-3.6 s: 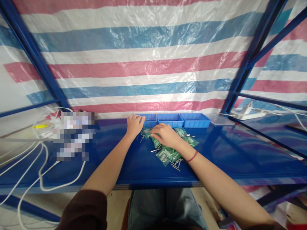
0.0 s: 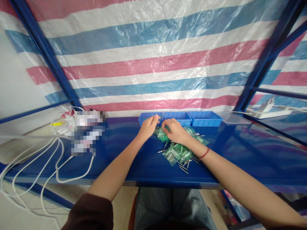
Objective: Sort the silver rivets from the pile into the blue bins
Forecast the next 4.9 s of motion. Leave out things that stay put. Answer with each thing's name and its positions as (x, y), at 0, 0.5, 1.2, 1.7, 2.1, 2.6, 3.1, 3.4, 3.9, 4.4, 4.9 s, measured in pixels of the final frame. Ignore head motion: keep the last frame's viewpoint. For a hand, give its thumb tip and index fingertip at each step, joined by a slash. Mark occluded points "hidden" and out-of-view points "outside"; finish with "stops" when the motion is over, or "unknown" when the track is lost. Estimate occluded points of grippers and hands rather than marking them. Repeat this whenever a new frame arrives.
green circuit board in clear bag: (164, 134) (162, 119) (167, 115) (161, 118) (164, 120) (163, 108) (155, 118) (155, 118) (155, 118) hidden hidden
green circuit board in clear bag: hidden (166, 134) (166, 134) (166, 134) (166, 134) (166, 134) (163, 134) (165, 133) (167, 126) (166, 119) (163, 121)
left hand: (157, 117)/(161, 119) (163, 120)/(162, 122) (163, 118)/(167, 121) (164, 119)/(165, 120) (166, 122)/(165, 117) (153, 117)/(153, 114) (155, 122)/(156, 121) (158, 123)/(160, 122) (169, 128)/(168, 124) (165, 120)/(164, 120) (164, 118)/(165, 121)
right hand: (165, 129)/(163, 130) (169, 116)/(170, 117) (172, 118)/(170, 119) (171, 120)/(167, 114) (167, 117)/(160, 123) (162, 109)/(166, 109) (159, 137)/(162, 129) (166, 132)/(163, 128) (171, 120)/(165, 118) (167, 122)/(167, 121) (172, 122)/(164, 121)

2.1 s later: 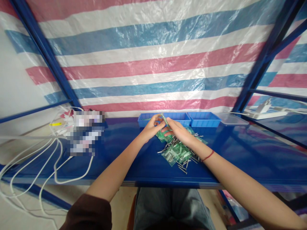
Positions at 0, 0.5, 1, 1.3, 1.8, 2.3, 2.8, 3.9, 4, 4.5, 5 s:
green circuit board in clear bag: (164, 120) (162, 109) (155, 119) (155, 119) (155, 119) hidden hidden hidden hidden hidden hidden
green circuit board in clear bag: (165, 135) (165, 135) (163, 134) (165, 133) (166, 126) (165, 119) (162, 121) (152, 118) (152, 118) (152, 118) hidden
green circuit board in clear bag: hidden hidden hidden hidden hidden hidden hidden (167, 131) (166, 132) (166, 126) (159, 119)
left hand: (165, 123)/(164, 117) (152, 117)/(153, 114) (154, 122)/(156, 121) (158, 124)/(159, 123) (168, 128)/(167, 125) (164, 121)/(164, 120) (164, 119)/(165, 121) (154, 124)/(157, 121) (156, 127)/(160, 124) (163, 124)/(165, 123) (162, 122)/(162, 122)
right hand: (166, 118)/(160, 124) (161, 109)/(166, 109) (159, 137)/(162, 129) (165, 133)/(163, 129) (170, 120)/(164, 119) (166, 122)/(167, 121) (171, 123)/(164, 122) (163, 119)/(162, 118) (164, 127)/(163, 126) (167, 127)/(165, 127) (167, 119)/(170, 123)

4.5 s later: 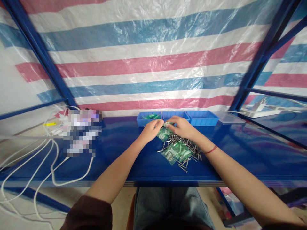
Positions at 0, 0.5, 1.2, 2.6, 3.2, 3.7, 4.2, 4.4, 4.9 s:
green circuit board in clear bag: (166, 125) (159, 118) (160, 117) (165, 121) (173, 116) (156, 117) hidden hidden hidden
left hand: (163, 123)/(165, 122) (162, 120)/(161, 121) (164, 117)/(165, 118) (165, 119)/(163, 120) (169, 124)/(168, 120) (156, 115)/(157, 117) unknown
right hand: (167, 126)/(165, 126) (168, 118)/(169, 121) (164, 126)/(162, 123) (169, 117)/(167, 120) (171, 117)/(173, 121) (165, 126)/(162, 122) (165, 126)/(162, 124) (165, 127)/(162, 126) (163, 139)/(164, 134)

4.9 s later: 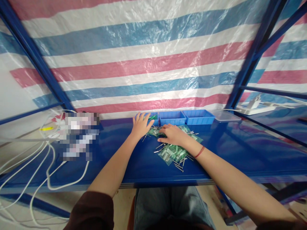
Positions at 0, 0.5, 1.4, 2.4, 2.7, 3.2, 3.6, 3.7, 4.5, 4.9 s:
green circuit board in clear bag: (155, 132) (159, 129) (160, 119) (161, 120) (152, 117) hidden hidden hidden hidden hidden
green circuit board in clear bag: hidden hidden hidden hidden hidden (167, 130) (167, 130) (166, 129) (157, 116) (161, 125)
left hand: (153, 122)/(151, 115) (159, 121)/(162, 119) (150, 113)/(158, 118) (162, 119)/(166, 121) (152, 116)/(153, 115) (148, 121)/(145, 116) (149, 123)/(146, 117) (150, 124)/(147, 117) (158, 120)/(156, 121) (163, 127)/(165, 123)
right hand: (159, 139)/(160, 134) (164, 126)/(164, 128) (165, 120)/(164, 122) (163, 124)/(166, 126) (162, 127)/(160, 124) (174, 119)/(172, 121) (166, 129)/(169, 126) (166, 129)/(167, 125) (165, 117)/(166, 120) (164, 120)/(165, 124)

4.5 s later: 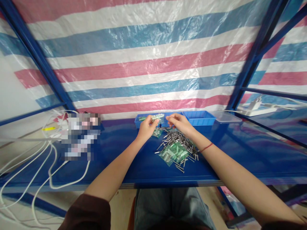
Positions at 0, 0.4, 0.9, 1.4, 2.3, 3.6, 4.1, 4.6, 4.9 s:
green circuit board in clear bag: (158, 117) (162, 125) (160, 124) hidden hidden hidden hidden hidden hidden
green circuit board in clear bag: (167, 157) (167, 157) (167, 157) (167, 157) (167, 157) (163, 121) (164, 125) (156, 119) (143, 113)
left hand: (159, 121)/(157, 122) (163, 128)/(166, 124) (159, 118)/(165, 125) (151, 121)/(148, 116) (153, 123)/(153, 117) (163, 123)/(163, 123) (162, 125)/(165, 124) (158, 118)/(160, 117) (147, 117)/(145, 111)
right hand: (166, 118)/(167, 120) (165, 121)/(166, 125) (164, 125)/(160, 123) (165, 123)/(161, 119) (167, 137)/(165, 141) (164, 123)/(165, 120) (165, 118)/(166, 125) (162, 126)/(159, 121) (165, 122)/(163, 118)

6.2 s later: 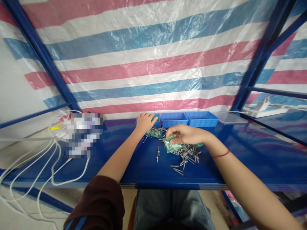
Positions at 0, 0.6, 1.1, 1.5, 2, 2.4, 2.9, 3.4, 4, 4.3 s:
green circuit board in clear bag: (172, 143) (160, 122) (173, 119) (155, 120) (153, 119) (142, 119) stops
green circuit board in clear bag: (155, 133) (155, 133) (155, 133) (155, 133) (155, 133) (155, 133) (153, 134) (158, 128) (160, 117) (169, 123)
left hand: (157, 119)/(155, 116) (162, 121)/(162, 123) (172, 129)/(172, 124) (160, 118)/(162, 117) (151, 119)/(154, 115) (151, 119)/(152, 119) (152, 121)/(153, 120) (161, 118)/(163, 119) (163, 119)/(162, 118) (170, 125)/(172, 123)
right hand: (171, 143)/(167, 141) (169, 115)/(167, 125) (172, 120)/(174, 115) (162, 131)/(161, 117) (170, 121)/(172, 111) (176, 122)/(174, 119) (158, 137)/(156, 134) (165, 127)/(163, 128) (170, 114)/(170, 121) (171, 117)/(172, 122)

